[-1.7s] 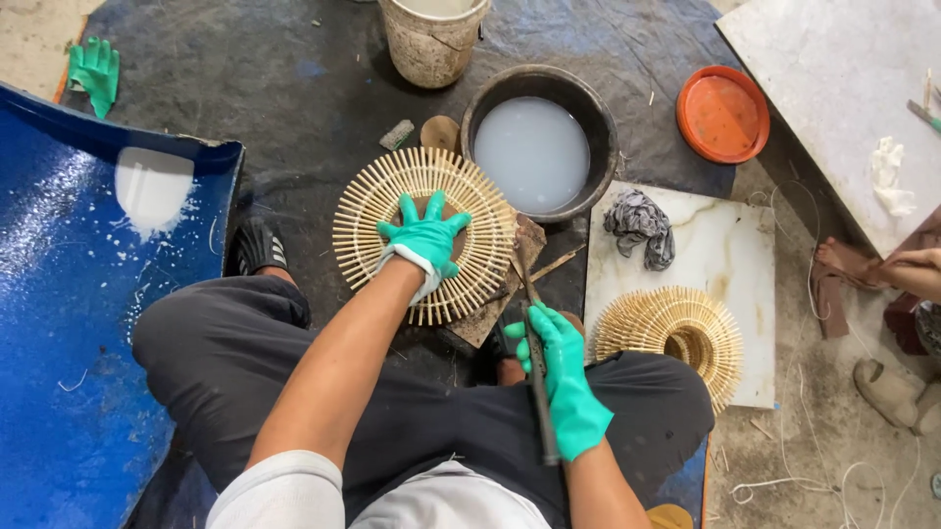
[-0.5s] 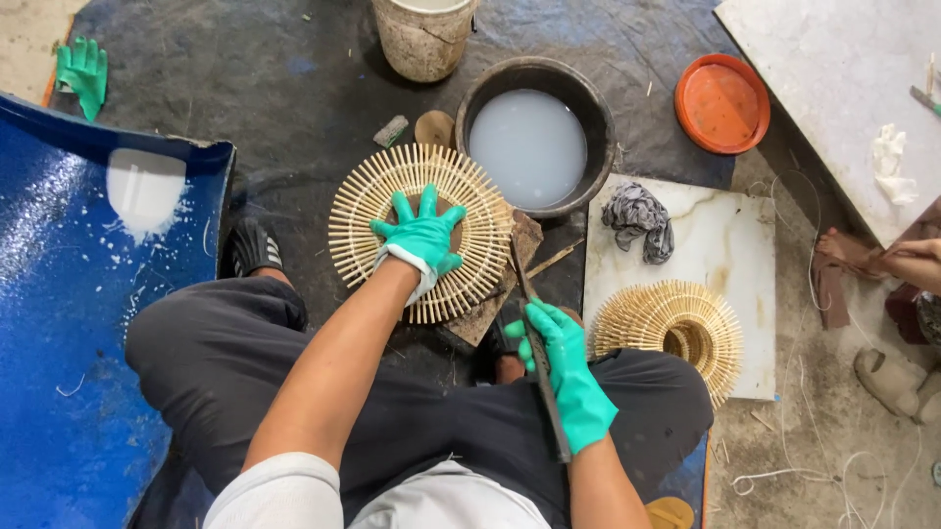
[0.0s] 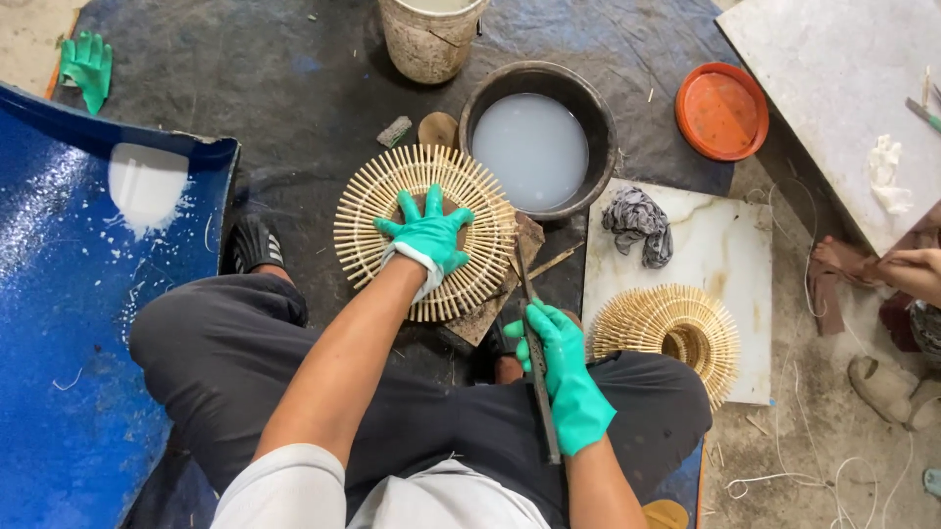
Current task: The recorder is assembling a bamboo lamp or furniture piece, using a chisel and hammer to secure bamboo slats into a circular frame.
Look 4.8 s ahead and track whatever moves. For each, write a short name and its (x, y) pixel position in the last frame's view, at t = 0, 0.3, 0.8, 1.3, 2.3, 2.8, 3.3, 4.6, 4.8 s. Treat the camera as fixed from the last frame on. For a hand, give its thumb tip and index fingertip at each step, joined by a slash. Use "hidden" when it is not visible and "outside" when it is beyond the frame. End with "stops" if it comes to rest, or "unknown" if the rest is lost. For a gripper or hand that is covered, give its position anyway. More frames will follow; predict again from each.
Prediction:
long dark metal knife: (537, 357) (539, 360) (540, 361) (542, 350) (529, 378) (530, 366) (533, 361) stops
left hand: (464, 267)/(471, 219) (460, 266)/(460, 202) (466, 263)/(468, 210) (465, 269)/(472, 214) (465, 268)/(462, 205) (464, 269)/(466, 205) (464, 272)/(471, 210) stops

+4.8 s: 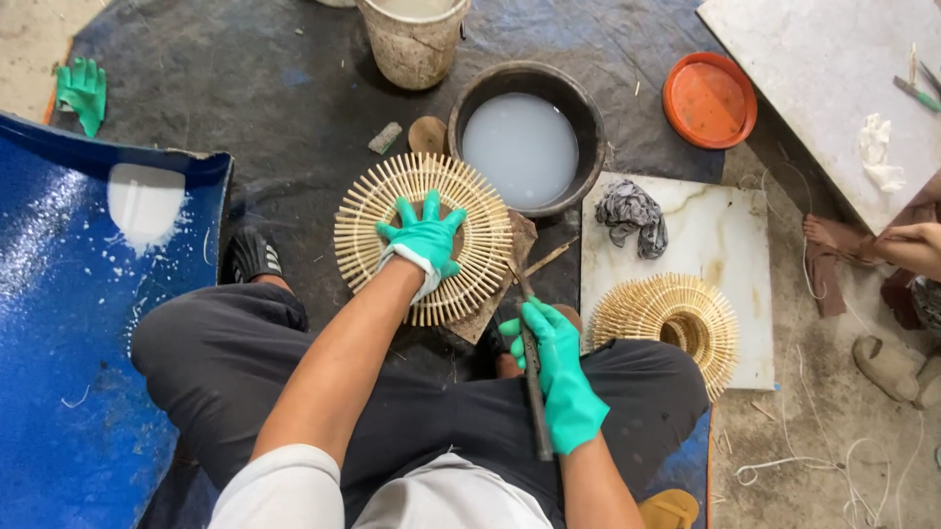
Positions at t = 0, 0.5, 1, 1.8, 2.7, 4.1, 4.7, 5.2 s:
long dark metal knife: (531, 354) (532, 363) (530, 363) (539, 365) (490, 345) outside (728, 363) (508, 243)
spoked bamboo ring frame: (423, 238) (423, 240) (425, 242) (437, 249) (443, 244) (656, 345) (696, 349) (696, 349)
left hand: (455, 276)/(464, 214) (460, 266)/(461, 210) (463, 268)/(456, 203) (444, 287)/(408, 219) (379, 266)/(377, 256) (611, 321)/(600, 316) (415, 149)/(405, 123) (295, 224)/(269, 198)
right hand: (529, 310)/(520, 305) (531, 318)/(523, 311) (529, 314)/(521, 310) (540, 308)/(531, 304) (488, 315)/(486, 286) outside (751, 333)/(746, 309) (506, 235)/(510, 224)

